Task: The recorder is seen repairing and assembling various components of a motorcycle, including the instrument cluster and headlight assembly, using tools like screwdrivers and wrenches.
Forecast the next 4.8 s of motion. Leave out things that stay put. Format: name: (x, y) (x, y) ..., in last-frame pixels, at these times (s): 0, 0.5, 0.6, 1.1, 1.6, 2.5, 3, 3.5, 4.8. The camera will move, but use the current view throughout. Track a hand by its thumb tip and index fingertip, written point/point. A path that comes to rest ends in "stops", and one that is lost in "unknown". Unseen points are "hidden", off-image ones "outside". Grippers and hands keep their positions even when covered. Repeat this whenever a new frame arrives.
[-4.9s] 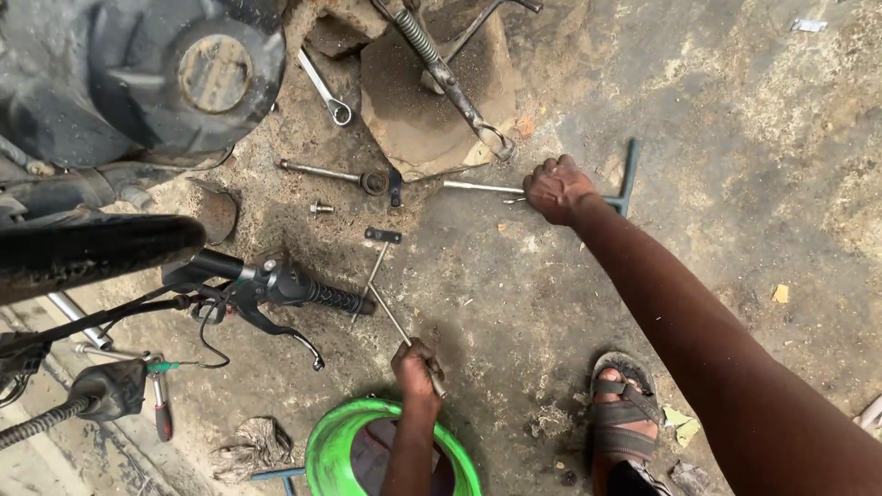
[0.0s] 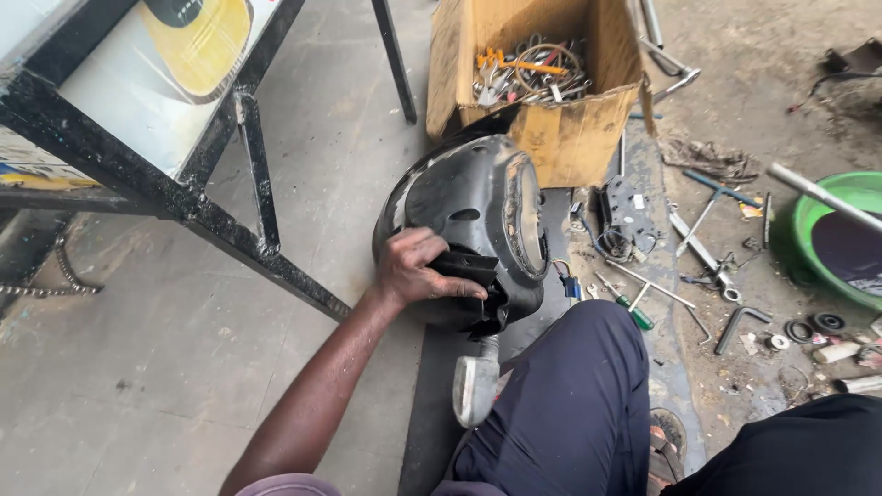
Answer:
black motorcycle headlight assembly: (471, 241) (482, 275) (489, 278) (487, 275) (479, 269) (498, 273) (499, 272) (507, 267) (513, 269)
T-wrench with teal handle: hidden hidden hidden (786, 321) (720, 342) (741, 354) stops
all-steel T-handle socket wrench: (644, 291) (644, 291) (644, 291) (644, 291) (644, 291) (790, 284) hidden hidden (679, 302)
left hand: (481, 299)/(438, 265) (459, 175)/(432, 222) (448, 167)/(427, 214) (423, 176)/(411, 224) (416, 179)/(421, 198) (434, 186)/(428, 219) (442, 181)/(430, 224) (437, 177)/(433, 217) (452, 188)/(436, 229)

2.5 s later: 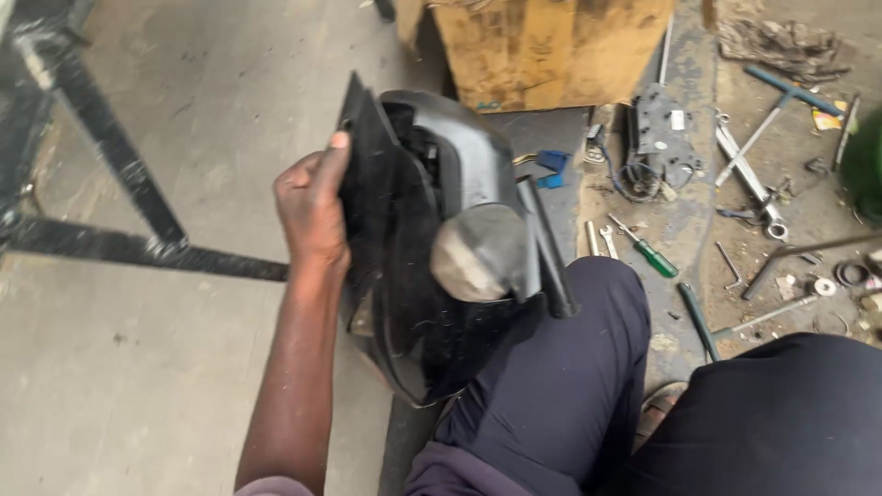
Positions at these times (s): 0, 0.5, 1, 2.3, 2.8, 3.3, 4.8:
black motorcycle headlight assembly: (434, 248) (432, 250) (446, 240) (455, 241) (446, 240) (471, 246) (447, 243)
all-steel T-handle socket wrench: (824, 245) hidden hidden (620, 375) (611, 361) (596, 339) hidden
left hand: (340, 136)/(338, 182) (350, 129)/(340, 190) (346, 121)/(347, 179) (368, 137)/(352, 194) (364, 143)/(352, 200) (395, 134)/(391, 195) (506, 144)/(461, 90)

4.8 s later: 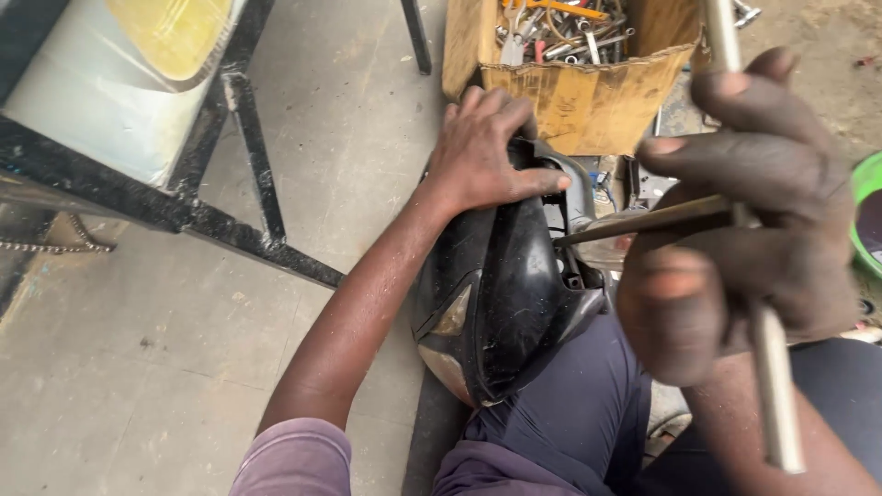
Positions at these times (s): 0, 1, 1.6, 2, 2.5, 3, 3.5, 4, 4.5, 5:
black motorcycle headlight assembly: (503, 269) (508, 272) (505, 262) (510, 261) (518, 256) (513, 255) (514, 255) (512, 251) (523, 251) (529, 252)
all-steel T-handle socket wrench: (682, 214) (698, 215) (649, 221) (610, 225) (666, 201) (656, 219) (662, 202) (625, 154) (688, 161) (663, 148)
left hand: (563, 187)/(523, 143) (581, 183)/(516, 149) (578, 169)/(517, 138) (584, 161)/(525, 127) (579, 144)/(534, 122) (583, 147)/(524, 121) (587, 151)/(534, 114) (580, 148)/(530, 112) (590, 144)/(541, 108) (590, 148)/(535, 117)
right hand: (628, 267)/(648, 257) (847, 273)/(711, 267) (626, 185)/(611, 185) (606, 207)/(597, 202) (654, 138)/(605, 162) (709, 44)/(657, 67) (584, 144)/(567, 108) (660, 92)/(613, 77) (658, 132)/(638, 166) outside/(655, 17)

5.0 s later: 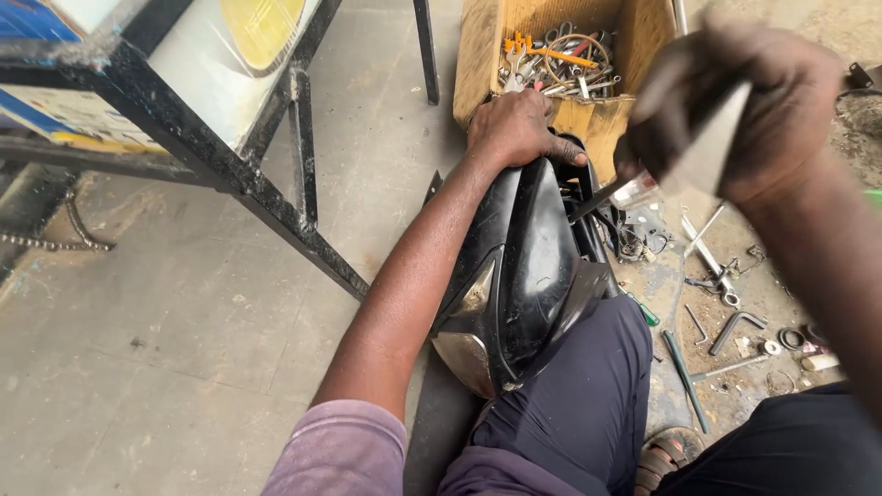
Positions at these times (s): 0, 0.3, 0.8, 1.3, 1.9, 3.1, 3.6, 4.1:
black motorcycle headlight assembly: (521, 265) (518, 266) (516, 272) (503, 282) (486, 280) stops
all-steel T-handle socket wrench: (655, 163) (644, 139) (650, 175) (705, 182) (658, 207) (595, 265) (663, 268) (675, 281)
left hand: (582, 170)/(532, 140) (582, 173)/(534, 145) (573, 167)/(524, 145) (569, 197)/(522, 165) (554, 201)/(518, 174) (564, 196)/(528, 164) (564, 220)/(523, 177) (566, 219)/(522, 176)
right hand: (711, 38)/(652, 51) (645, 101)/(622, 45) (660, 173)/(600, 148) (629, 152)/(578, 156) (622, 293)/(558, 300) (534, 207)/(533, 273) (767, 172)/(738, 279) (722, 187)/(711, 289)

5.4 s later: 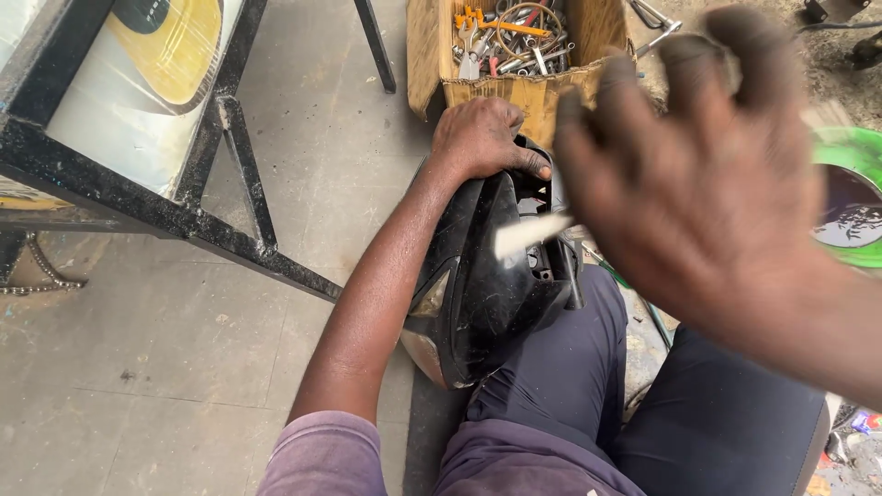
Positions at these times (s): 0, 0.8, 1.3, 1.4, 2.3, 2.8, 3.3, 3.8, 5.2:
all-steel T-handle socket wrench: (565, 223) (608, 272) (592, 184) (642, 219) (661, 211) (641, 233) (649, 164) (624, 198) (614, 214)
left hand: (540, 175)/(497, 142) (540, 175)/(493, 148) (531, 160)/(507, 139) (529, 157)/(503, 141) (546, 160)/(499, 136) (544, 162)/(499, 133) (536, 155)/(503, 127) (536, 164)/(495, 134) (551, 162)/(505, 132)
right hand: (565, 219)/(537, 196) (602, 244)/(550, 247) (536, 222)/(501, 194) (554, 196)/(527, 169) (605, 167)/(538, 159) (595, 170)/(545, 123) (596, 110)/(574, 75) (595, 163)/(587, 106) (603, 222)/(544, 209)

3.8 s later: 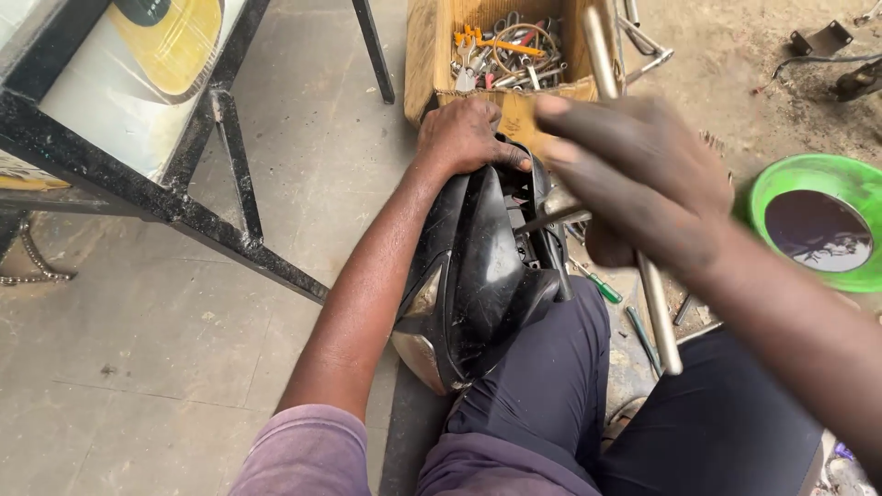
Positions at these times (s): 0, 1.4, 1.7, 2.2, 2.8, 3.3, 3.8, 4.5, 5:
all-steel T-handle socket wrench: (599, 204) (594, 223) (644, 193) (615, 201) (611, 157) (632, 144) (605, 158) (590, 149) (625, 169)
left hand: (528, 174)/(490, 142) (543, 172)/(500, 140) (548, 177)/(501, 145) (543, 174)/(496, 146) (541, 167)/(488, 151) (542, 174)/(498, 148) (536, 173)/(485, 149) (532, 164)/(483, 147) (539, 176)/(492, 152)
right hand: (573, 169)/(567, 112) (583, 230)/(527, 214) (640, 197)/(609, 173) (591, 205)/(547, 180) (657, 187)/(584, 168) (674, 175)/(580, 171) (615, 176)/(574, 163) (585, 211)/(601, 148) (664, 93)/(622, 159)

